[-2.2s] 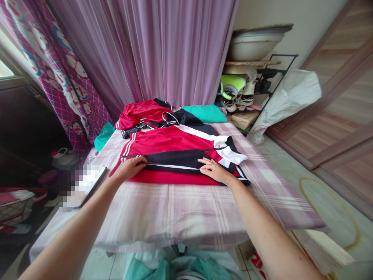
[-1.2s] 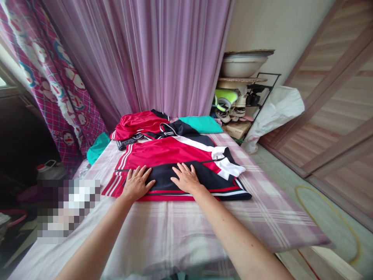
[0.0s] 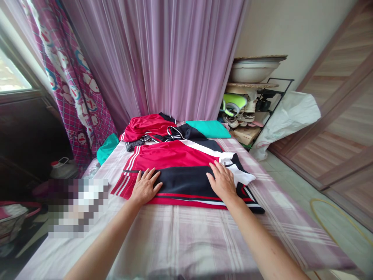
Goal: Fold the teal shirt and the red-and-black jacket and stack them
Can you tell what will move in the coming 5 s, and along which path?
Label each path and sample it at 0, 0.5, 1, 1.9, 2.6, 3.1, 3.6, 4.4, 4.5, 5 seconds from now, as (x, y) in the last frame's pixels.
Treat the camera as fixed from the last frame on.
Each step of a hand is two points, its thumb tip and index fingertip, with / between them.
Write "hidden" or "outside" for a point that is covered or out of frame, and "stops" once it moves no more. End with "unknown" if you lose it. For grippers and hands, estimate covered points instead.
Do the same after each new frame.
red-and-black jacket with white collar: (182, 171) (182, 172) (182, 171) (183, 170) (182, 171) (182, 172) (180, 175) (185, 174) (186, 177) (183, 179)
left hand: (161, 183)/(160, 172) (160, 182)/(158, 172) (162, 182)/(160, 171) (171, 183)/(168, 172) (157, 179)/(155, 170) (155, 170)/(154, 169) (143, 149)/(144, 145) (133, 160)/(139, 160) (130, 165)/(140, 163) (128, 163)/(135, 163)
right hand: (208, 173)/(208, 164) (201, 185)/(199, 175) (227, 181)/(223, 173) (190, 180)/(189, 171) (189, 166)/(187, 165) (194, 158)/(191, 157) (197, 136)/(198, 132) (211, 154)/(208, 155) (213, 169)/(212, 171) (212, 167)/(207, 167)

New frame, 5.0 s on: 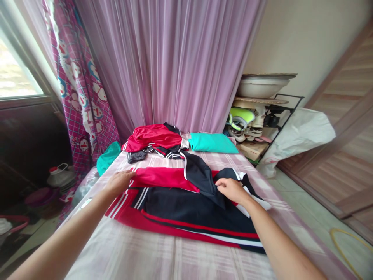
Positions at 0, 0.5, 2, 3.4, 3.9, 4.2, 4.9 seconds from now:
left hand: (128, 177)/(136, 177) (160, 182)/(163, 175) (161, 207)/(160, 195) (144, 166)/(143, 166) (162, 181)/(159, 167) (157, 183)/(157, 171) (140, 179)/(143, 180)
right hand: (220, 188)/(215, 187) (220, 204)/(214, 207) (212, 184)/(210, 175) (230, 167)/(227, 166) (199, 177)/(200, 170) (217, 177)/(218, 170) (216, 178)/(217, 170)

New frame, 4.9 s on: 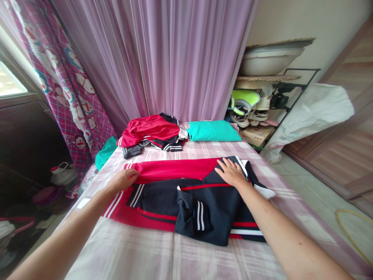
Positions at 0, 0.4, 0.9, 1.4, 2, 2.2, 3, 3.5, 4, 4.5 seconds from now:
left hand: (136, 175)/(140, 176) (131, 163)/(133, 163) (134, 168)/(132, 167) (133, 161)/(131, 165) (133, 161)/(128, 159) (148, 165)/(149, 162) (158, 166)/(156, 165) (155, 169)/(152, 162) (156, 167)/(157, 161) (182, 172)/(181, 164)
right hand: (217, 168)/(218, 160) (216, 168)/(218, 161) (217, 168)/(218, 161) (217, 168)/(218, 161) (217, 168)/(218, 161) (217, 168)/(218, 161) (217, 168)/(218, 161) (204, 166)/(205, 158) (217, 165)/(219, 158) (217, 165)/(219, 158)

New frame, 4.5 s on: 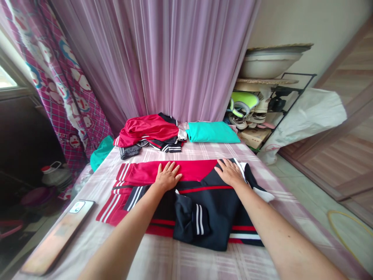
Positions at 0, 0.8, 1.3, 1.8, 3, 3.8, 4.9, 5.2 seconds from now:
left hand: (181, 175)/(180, 166) (146, 173)/(146, 164) (146, 173)/(146, 164) (146, 173)/(146, 164) (189, 236)/(183, 200) (196, 234)/(196, 207) unknown
right hand: (216, 167)/(218, 160) (189, 168)/(190, 161) (222, 163)/(226, 159) (215, 173)/(216, 165) (216, 184)/(216, 176) (229, 189)/(226, 184) (221, 170)/(225, 166) (220, 173)/(222, 164)

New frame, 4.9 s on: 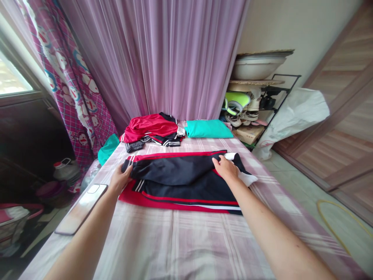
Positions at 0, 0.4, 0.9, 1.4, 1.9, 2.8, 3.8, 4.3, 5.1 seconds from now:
right hand: (214, 160)/(218, 157) (213, 162)/(216, 155) (199, 163)/(199, 156) (183, 163)/(185, 155) (205, 163)/(207, 157) (197, 170)/(199, 163) (202, 187)/(202, 178) (229, 200)/(224, 192) (236, 207)/(224, 198)

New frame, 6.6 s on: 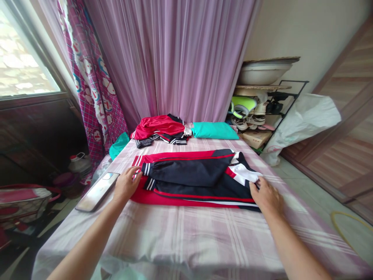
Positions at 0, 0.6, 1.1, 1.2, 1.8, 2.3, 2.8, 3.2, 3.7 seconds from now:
red-and-black jacket with white collar: (192, 177) (195, 176) (193, 177) (193, 178) (193, 179) (182, 180) (180, 180) (188, 168) (193, 169)
left hand: (142, 172)/(142, 169) (163, 167)/(159, 171) (160, 163)/(159, 158) (160, 164)/(159, 158) (155, 159)/(149, 151) (154, 158)/(149, 156) (152, 160)/(146, 163) (165, 170)/(161, 175) (170, 182)/(164, 173)
right hand: (252, 182)/(258, 178) (253, 182)/(257, 178) (255, 181)/(258, 179) (255, 182)/(257, 180) (250, 172)/(250, 176) (201, 182)/(198, 182) (215, 164)/(215, 161) (207, 136)/(207, 128) (207, 176)/(215, 163)

